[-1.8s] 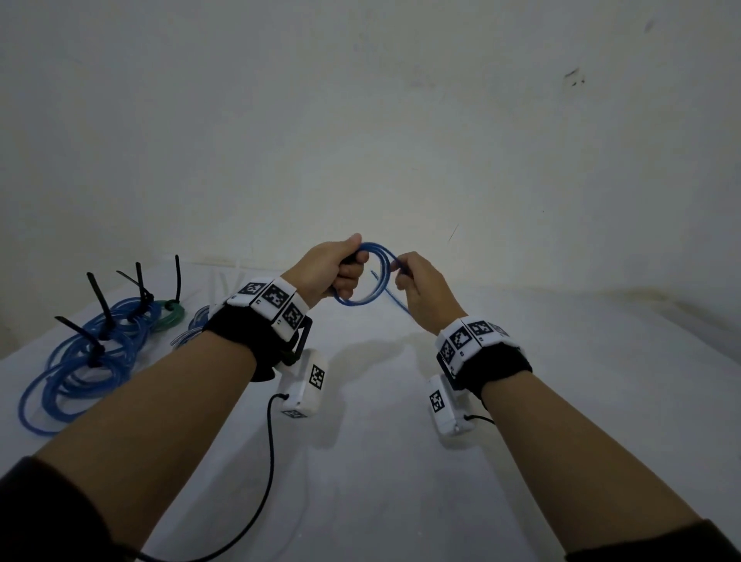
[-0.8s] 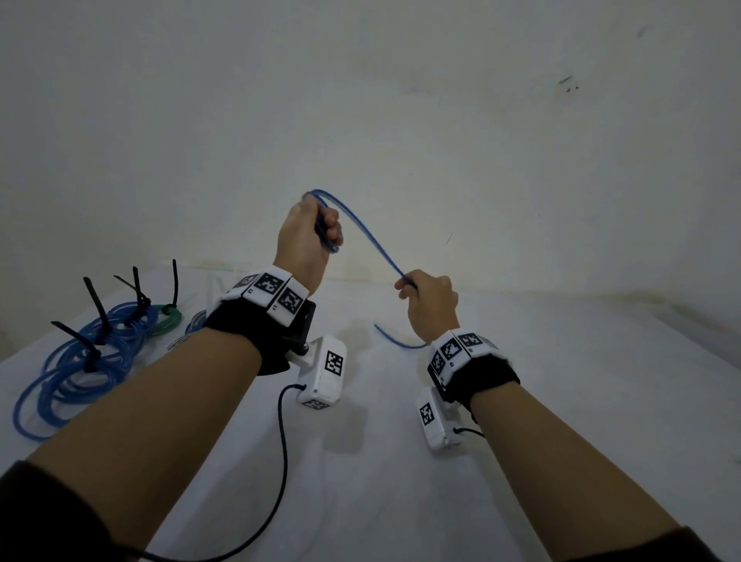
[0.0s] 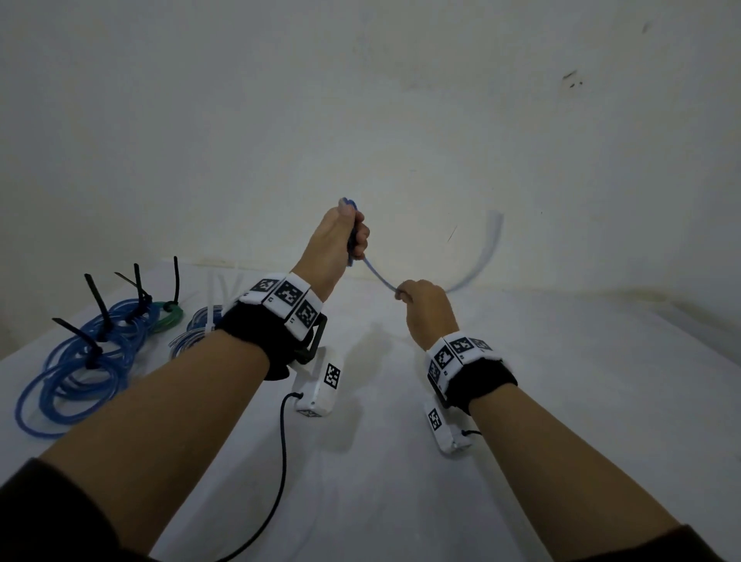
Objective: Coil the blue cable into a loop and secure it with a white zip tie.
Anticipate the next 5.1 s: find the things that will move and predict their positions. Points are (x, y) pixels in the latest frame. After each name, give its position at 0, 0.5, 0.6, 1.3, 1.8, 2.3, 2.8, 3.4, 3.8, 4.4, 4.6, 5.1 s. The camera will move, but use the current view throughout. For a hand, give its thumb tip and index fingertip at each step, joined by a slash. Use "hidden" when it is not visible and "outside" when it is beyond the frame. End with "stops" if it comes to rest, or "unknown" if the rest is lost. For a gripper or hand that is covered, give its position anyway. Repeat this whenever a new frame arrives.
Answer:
blue cable: (352, 233) (329, 237) (331, 244) (370, 287) (347, 252) (364, 262) (377, 265) (411, 308) (432, 281) (418, 288) (424, 294) (472, 300)
left hand: (347, 205)/(360, 225) (352, 226)/(352, 244) (356, 240)/(350, 255) (371, 239)/(369, 273) (321, 224)/(336, 238) (341, 225)/(367, 247) (373, 229)/(387, 249) (406, 238)/(408, 272) (360, 238)/(387, 274) (407, 254)/(412, 235) (425, 269)/(423, 249) (479, 276)/(476, 268)
right hand: (411, 298)/(396, 298) (374, 303)/(364, 303) (375, 288)/(372, 294) (408, 282)/(403, 285) (401, 302)/(385, 288) (364, 299)/(374, 305) (402, 271)/(406, 280) (423, 272)/(411, 274) (457, 254)/(449, 255) (437, 264)/(428, 261) (440, 267)/(427, 267) (486, 268)/(481, 266)

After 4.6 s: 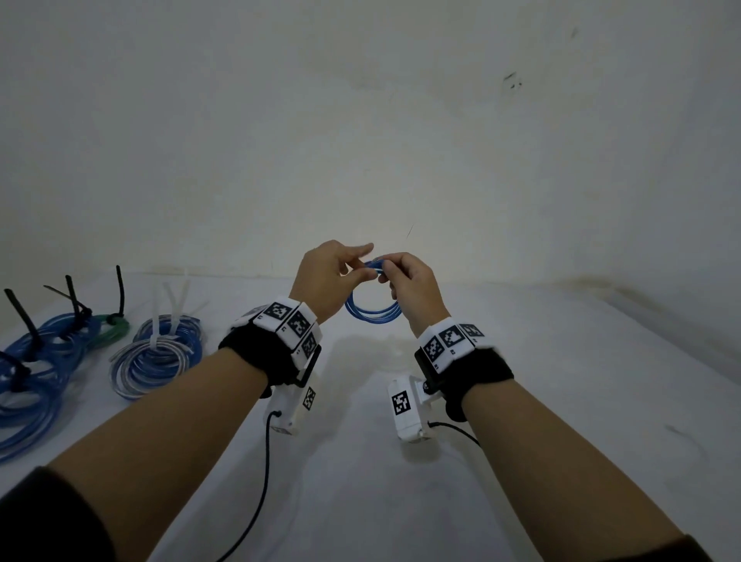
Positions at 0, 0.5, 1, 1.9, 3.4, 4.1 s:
blue cable: (375, 292) (422, 295) (540, 323) (628, 360) (372, 287) (387, 296)
white zip tie: hidden hidden hidden hidden (401, 255) (412, 266)
left hand: (374, 267)/(372, 247) (427, 272)/(424, 263) (550, 294)/(544, 311) (622, 318)/(621, 340) (373, 262)/(368, 263) (397, 271)/(391, 274)
right hand: (390, 264)/(377, 265) (433, 263)/(428, 261) (561, 290)/(560, 291) (713, 481)/(688, 460) (394, 264)/(390, 263) (417, 266)/(404, 272)

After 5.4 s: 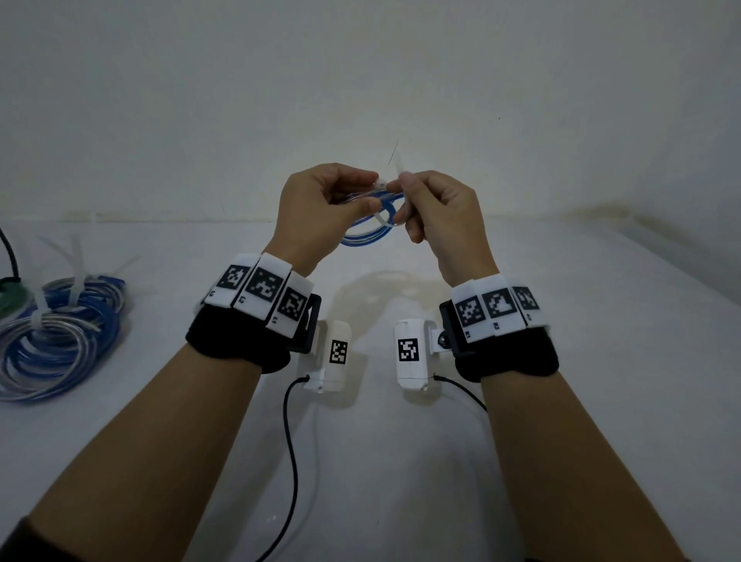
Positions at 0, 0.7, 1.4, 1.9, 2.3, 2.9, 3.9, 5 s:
blue cable: (368, 218) (341, 231) (345, 231) (345, 231) (348, 234) (333, 254) (320, 264) (203, 247)
white zip tie: (389, 195) (363, 218) (365, 223) (361, 232) (370, 230) (358, 221) (343, 225) (232, 189)
left hand: (376, 203)/(371, 177) (350, 207)/(347, 185) (353, 209)/(357, 189) (354, 215)/(358, 196) (357, 217)/(358, 199) (340, 231)/(350, 204) (334, 227)/(338, 209) (186, 204)/(222, 190)
right hand: (407, 175)/(392, 187) (368, 196)/(371, 210) (372, 196)/(376, 209) (367, 197)/(377, 202) (371, 201)/(370, 206) (347, 196)/(344, 209) (341, 211)/(332, 214) (207, 204)/(220, 200)

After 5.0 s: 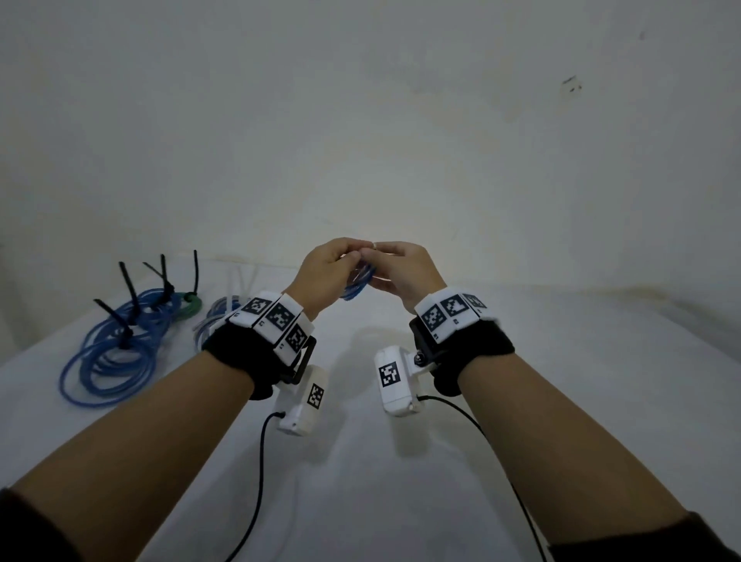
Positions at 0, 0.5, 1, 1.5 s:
blue cable: (358, 278) (254, 294) (214, 343) (218, 349)
white zip tie: (374, 247) (263, 258) (224, 306) (223, 315)
left hand: (350, 253)/(370, 247) (241, 271)/(246, 267) (196, 319)/(198, 325) (192, 302)/(204, 301)
right hand: (363, 254)/(364, 252) (267, 278)/(275, 277) (232, 334)/(232, 331) (245, 333)/(246, 336)

